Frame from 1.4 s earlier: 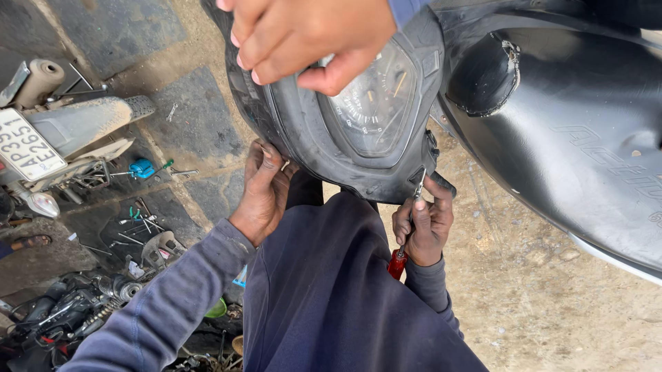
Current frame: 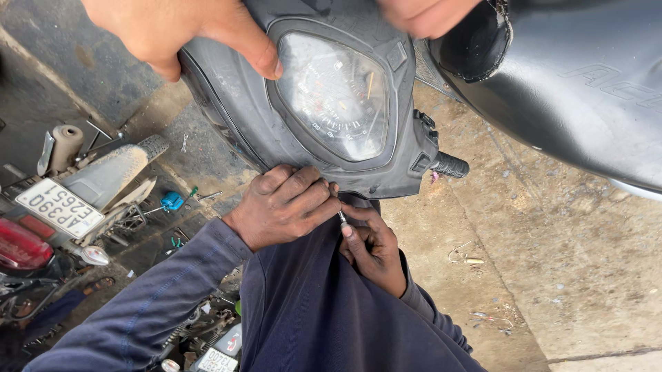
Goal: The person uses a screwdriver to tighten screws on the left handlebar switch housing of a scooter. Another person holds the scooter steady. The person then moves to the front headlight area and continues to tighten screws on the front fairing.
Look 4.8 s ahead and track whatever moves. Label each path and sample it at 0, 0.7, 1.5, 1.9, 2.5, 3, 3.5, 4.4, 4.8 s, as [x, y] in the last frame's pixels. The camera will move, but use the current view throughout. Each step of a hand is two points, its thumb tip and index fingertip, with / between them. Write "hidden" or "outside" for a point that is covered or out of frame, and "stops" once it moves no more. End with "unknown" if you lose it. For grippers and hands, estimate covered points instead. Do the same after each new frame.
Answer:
red-handled screwdriver: [344, 224] [356, 224] hidden hidden [348, 271] [349, 267] [329, 274] [345, 287] [355, 291]
small metal screw: [335, 189] hidden hidden [351, 201] [357, 196] [352, 196] [338, 196] stops
left hand: [330, 193]/[331, 196] [342, 203]/[343, 193] [330, 231]/[337, 218] [348, 213]/[360, 213] [361, 202]/[366, 205] [355, 202]/[363, 205] [308, 202]/[335, 179] [326, 198]/[331, 181] [335, 193]/[331, 183]
right hand: [345, 230]/[343, 207] [355, 230]/[356, 208] [355, 231]/[356, 215] [356, 227]/[359, 212] [356, 260]/[369, 235] [339, 320]/[350, 307] [320, 305]/[333, 299] [359, 329]/[352, 305] [347, 323]/[365, 319]

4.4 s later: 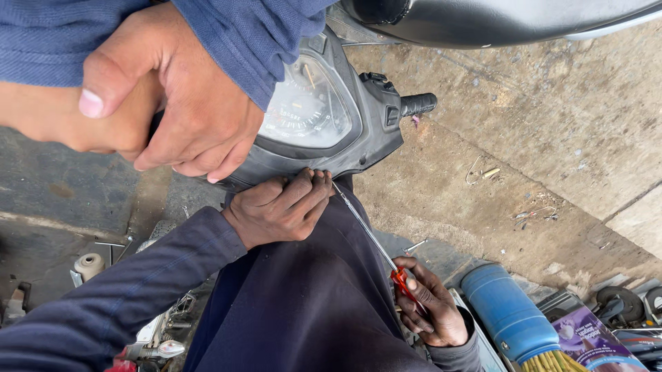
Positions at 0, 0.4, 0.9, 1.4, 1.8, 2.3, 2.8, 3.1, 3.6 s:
small metal screw: [334, 185] [335, 181] [331, 185] [336, 181] [340, 178] [345, 174] [351, 179] [354, 184] [352, 175]
left hand: [323, 188]/[319, 172] [328, 180]/[320, 174] [329, 184]/[319, 179] [334, 185]/[323, 184] [340, 184]/[325, 185] [151, 141]/[204, 127] [35, 64]/[89, 21] [42, 66]/[113, 44] [33, 58]/[98, 26]
right hand: [414, 282]/[398, 266] [401, 281]/[414, 270] [390, 291]/[387, 269] [397, 283]/[392, 266] [394, 283]/[398, 271] [399, 279]/[399, 268] [404, 278]/[398, 271] [404, 288]/[406, 276] [399, 276]/[390, 252]

